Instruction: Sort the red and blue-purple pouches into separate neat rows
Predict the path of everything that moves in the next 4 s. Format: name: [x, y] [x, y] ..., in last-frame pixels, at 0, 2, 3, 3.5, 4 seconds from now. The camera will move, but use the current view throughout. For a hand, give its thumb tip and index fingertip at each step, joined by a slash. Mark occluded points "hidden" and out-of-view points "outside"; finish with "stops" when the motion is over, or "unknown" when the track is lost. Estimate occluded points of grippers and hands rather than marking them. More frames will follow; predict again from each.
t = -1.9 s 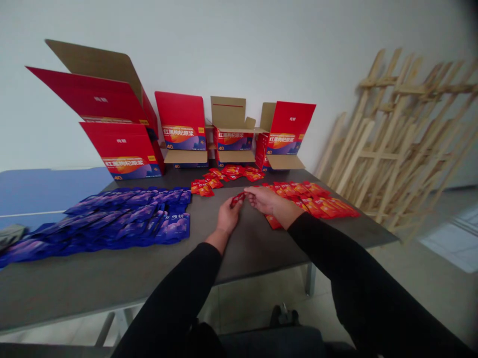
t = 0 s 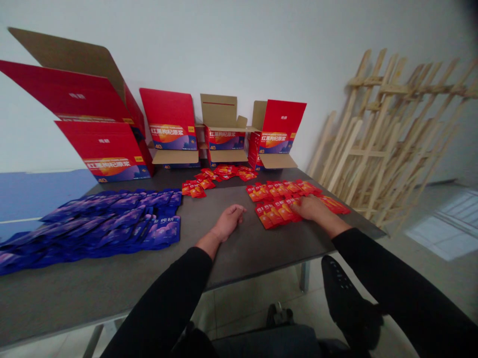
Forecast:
red pouch: [197, 192] [210, 200] [227, 205] stops
red pouch: [187, 188] [187, 188] [192, 185] [201, 189] [212, 194]
left hand: [245, 207]/[246, 212] [211, 201]/[210, 202] [198, 187]/[188, 186] unknown
right hand: [292, 204]/[299, 206] [224, 202]/[224, 208] [227, 201]/[228, 203] [226, 201]/[228, 203] [230, 198]/[229, 200]

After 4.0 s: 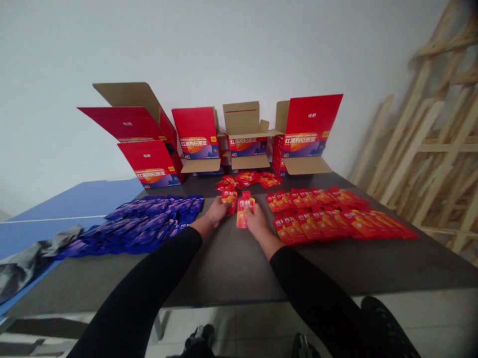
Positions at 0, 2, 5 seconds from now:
red pouch: [229, 202] [230, 203] [253, 208]
left hand: [234, 205]/[230, 202] [232, 197]/[230, 199] [250, 211]/[248, 208]
right hand: [247, 207]/[246, 209] [251, 203]/[250, 206] [326, 197]/[326, 201]

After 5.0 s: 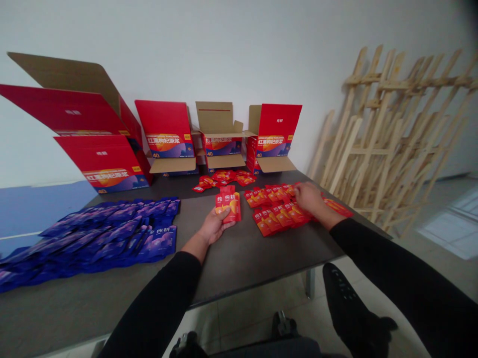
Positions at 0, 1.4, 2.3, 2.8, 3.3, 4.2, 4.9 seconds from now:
red pouch: [226, 207] [229, 207] [230, 207] [245, 200] [244, 202] hidden hidden
left hand: [232, 208]/[229, 206] [232, 207]/[233, 206] [232, 207]/[231, 209] [233, 208]/[231, 210] [236, 212]/[229, 219] [221, 213]/[217, 220] [204, 206]/[208, 209]

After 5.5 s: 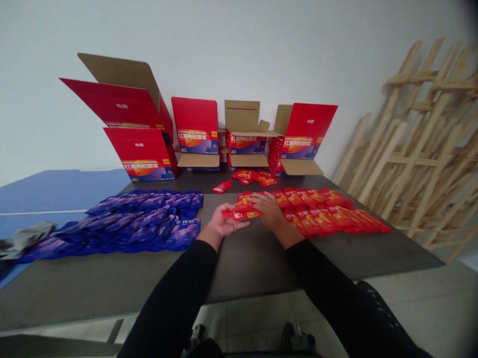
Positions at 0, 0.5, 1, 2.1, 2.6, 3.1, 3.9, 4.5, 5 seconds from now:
red pouch: [239, 213] [240, 210] [239, 206] [242, 209] [242, 208] [243, 209] [258, 208] [267, 203] [273, 201]
red pouch: [248, 202] [255, 212] [253, 194] [263, 211] [268, 222] [271, 223] [274, 232] stops
left hand: [235, 208]/[247, 203] [241, 203]/[243, 200] [234, 197]/[237, 196] [243, 201]/[243, 201] [242, 200]/[242, 201] [242, 201]/[242, 201] [253, 204]/[254, 205] [252, 204]/[255, 208] [252, 204]/[254, 210]
right hand: [255, 210]/[248, 208] [261, 211]/[251, 208] [260, 204]/[254, 194] [260, 218]/[268, 205] [268, 232]/[276, 220] [266, 230]/[278, 223] [265, 207]/[262, 208] unknown

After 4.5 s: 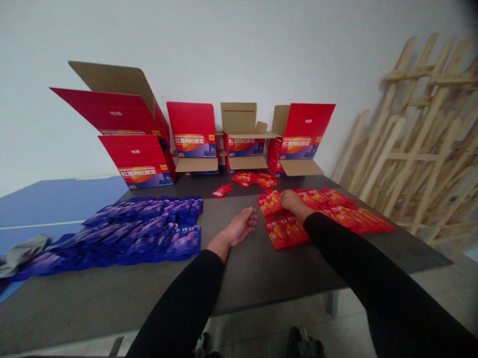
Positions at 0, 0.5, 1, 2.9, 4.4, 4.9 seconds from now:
red pouch: [222, 190] [222, 190] [221, 191] [231, 206] stops
left hand: [253, 207]/[256, 211] [252, 208]/[255, 213] [220, 206]/[220, 213] [227, 207]/[229, 204] [234, 203]/[230, 202] [233, 204]/[229, 203]

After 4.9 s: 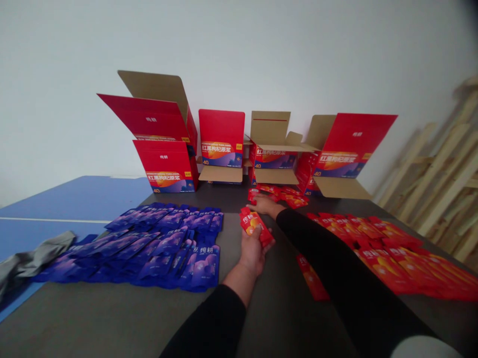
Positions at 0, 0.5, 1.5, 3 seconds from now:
red pouch: [257, 228] [254, 229] [274, 233] [278, 238]
red pouch: [255, 195] [253, 194] [292, 230] [327, 248]
left hand: [260, 225]/[254, 222] [255, 225]/[250, 222] [287, 238]/[278, 225] [286, 235]/[279, 226]

